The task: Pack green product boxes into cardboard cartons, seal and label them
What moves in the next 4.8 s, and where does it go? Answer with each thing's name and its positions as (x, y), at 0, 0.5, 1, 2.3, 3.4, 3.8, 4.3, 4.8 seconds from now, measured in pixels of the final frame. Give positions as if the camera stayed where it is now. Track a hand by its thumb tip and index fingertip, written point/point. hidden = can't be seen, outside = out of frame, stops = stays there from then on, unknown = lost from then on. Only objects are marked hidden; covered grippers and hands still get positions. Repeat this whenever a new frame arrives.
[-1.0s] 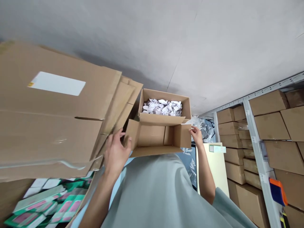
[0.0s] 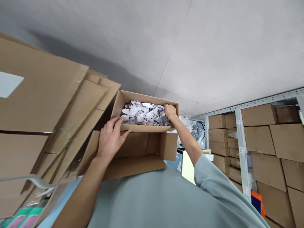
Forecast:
crumpled paper wad: hidden (168, 108) (159, 139) (154, 151) stops
crumpled paper wad: hidden hidden hidden (157, 108) (142, 144) stops
crumpled paper wad: hidden hidden hidden hidden hidden hidden (161, 111) (155, 134)
right hand: (165, 109)/(164, 108) (170, 111)/(169, 108) (162, 146)/(160, 142) (158, 113)/(158, 107) (151, 146)/(149, 136) (166, 115)/(165, 109) (164, 114)/(163, 110) (160, 136)/(160, 127)

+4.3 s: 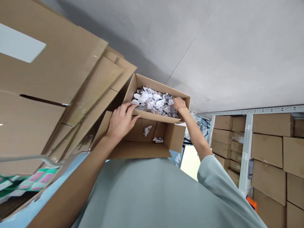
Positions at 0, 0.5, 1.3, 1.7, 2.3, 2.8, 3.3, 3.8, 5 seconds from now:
brown cardboard carton: (142, 136) (141, 135) (139, 139) (144, 136) (149, 147) (182, 170) (202, 200) stops
crumpled paper wad: (158, 140) (158, 140) (158, 140) (158, 141) (160, 156) (175, 177) (184, 205) (185, 203) (182, 202)
crumpled paper wad: (147, 130) (147, 130) (147, 130) (147, 131) (151, 145) (179, 166) (198, 199) (202, 199) (213, 190)
crumpled paper wad: (172, 102) (166, 125) (123, 136) (128, 131) (139, 142) (184, 167) (209, 199) (210, 193) hidden
left hand: (138, 116)/(137, 105) (138, 117)/(139, 106) (94, 134)/(104, 116) (95, 142)/(96, 125) (119, 139)/(117, 122) (177, 158)/(180, 144) (209, 185)/(212, 177) (211, 184)/(213, 179) (202, 159)/(204, 152)
right hand: (173, 105)/(173, 101) (169, 127)/(169, 119) (149, 140)/(151, 129) (182, 144)/(184, 143) (186, 165)/(184, 167) (204, 206)/(197, 206) outside outside (221, 170)/(221, 167)

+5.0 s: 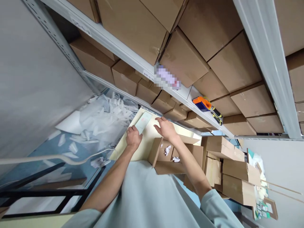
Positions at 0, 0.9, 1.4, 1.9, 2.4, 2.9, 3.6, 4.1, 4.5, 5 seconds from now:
brown cardboard carton: (175, 156) (175, 156) (175, 156) (175, 156) (175, 156) (180, 154) (176, 145) (177, 147) (169, 156) (140, 183)
green product box: (143, 123) (184, 151) (175, 153) (171, 153) (174, 153) (179, 152) (174, 145) (170, 145) (164, 150) (138, 169)
crumpled paper wad: (176, 160) (176, 160) (176, 160) (176, 160) (176, 160) (176, 160) (175, 152) (173, 153) (172, 154) (156, 156)
crumpled paper wad: hidden hidden hidden hidden hidden (170, 148) (165, 141) (161, 142) (149, 150) (110, 194)
left hand: (142, 134)/(135, 127) (170, 159)/(176, 144) (165, 155)/(170, 150) (165, 149)/(167, 148) (166, 153)/(170, 148) (158, 151)/(152, 147) (152, 140)/(150, 140) (161, 142)/(160, 142) (137, 153)/(135, 152) outside/(70, 226)
right hand: (155, 125)/(154, 120) (197, 155)/(200, 138) (184, 160)/(184, 152) (175, 161)/(176, 152) (181, 160)/(182, 155) (201, 158)/(199, 161) (197, 151)/(195, 153) (195, 150)/(192, 153) (196, 152)/(194, 155) (176, 151)/(177, 152)

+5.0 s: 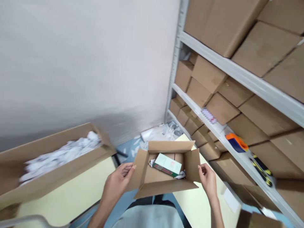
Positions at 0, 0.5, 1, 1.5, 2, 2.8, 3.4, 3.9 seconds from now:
brown cardboard carton: (166, 168) (109, 200) (31, 226) (18, 225) (36, 217) (27, 223) (27, 221) (30, 222)
green product box: (168, 165) (111, 197) outside (6, 226) outside stops
crumpled paper wad: (181, 175) (142, 191) (97, 199) (93, 196) (95, 194) stops
crumpled paper wad: (152, 163) (82, 212) outside outside hidden hidden hidden hidden
left hand: (135, 165)/(133, 166) outside outside outside outside outside outside outside
right hand: (198, 165)/(199, 171) (154, 172)/(159, 176) (91, 180)/(105, 181) (82, 179)/(101, 177) (79, 144)/(83, 142) (83, 146)/(86, 144) (87, 140)/(90, 138) (80, 149)/(84, 146)

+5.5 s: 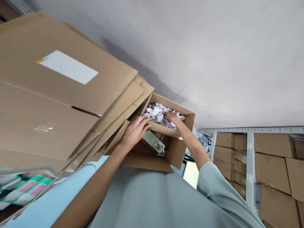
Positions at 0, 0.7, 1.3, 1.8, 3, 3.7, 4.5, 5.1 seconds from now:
brown cardboard carton: (150, 149) (151, 148) (147, 148) (150, 146) (150, 146) (151, 148) (178, 183) outside
green product box: (153, 142) (153, 142) (153, 142) (153, 142) (153, 142) (152, 146) (180, 187) outside
crumpled paper wad: (161, 154) (161, 154) hidden hidden hidden (162, 155) (171, 189) outside
crumpled paper wad: hidden hidden hidden hidden hidden (139, 141) (170, 176) outside
crumpled paper wad: (160, 147) (160, 147) (160, 147) (160, 147) hidden (166, 149) hidden hidden
crumpled paper wad: hidden (181, 121) (152, 143) (141, 149) (141, 149) (141, 151) (156, 176) (188, 217)
crumpled paper wad: hidden hidden hidden hidden (152, 141) (159, 142) (186, 179) outside
left hand: (149, 125)/(152, 119) (150, 126)/(152, 120) (150, 126)/(152, 120) (150, 125)/(152, 119) (150, 126)/(153, 119) (127, 147)/(120, 131) (160, 172)/(163, 155) (211, 217)/(211, 205)

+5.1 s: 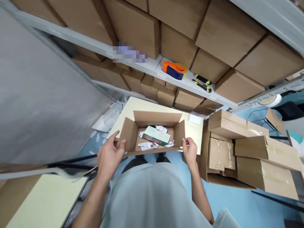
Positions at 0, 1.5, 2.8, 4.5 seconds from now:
brown cardboard carton: (153, 134) (156, 124) (156, 125) (155, 118)
green product box: (156, 136) (156, 126) hidden hidden
crumpled paper wad: (161, 129) (161, 121) hidden hidden
left hand: (123, 138)/(121, 131) (144, 133)/(144, 125) (142, 121)/(141, 120) (139, 107)/(142, 109)
right hand: (184, 138)/(183, 143) (163, 139)/(167, 133) (176, 126)/(174, 127) (172, 116)/(172, 115)

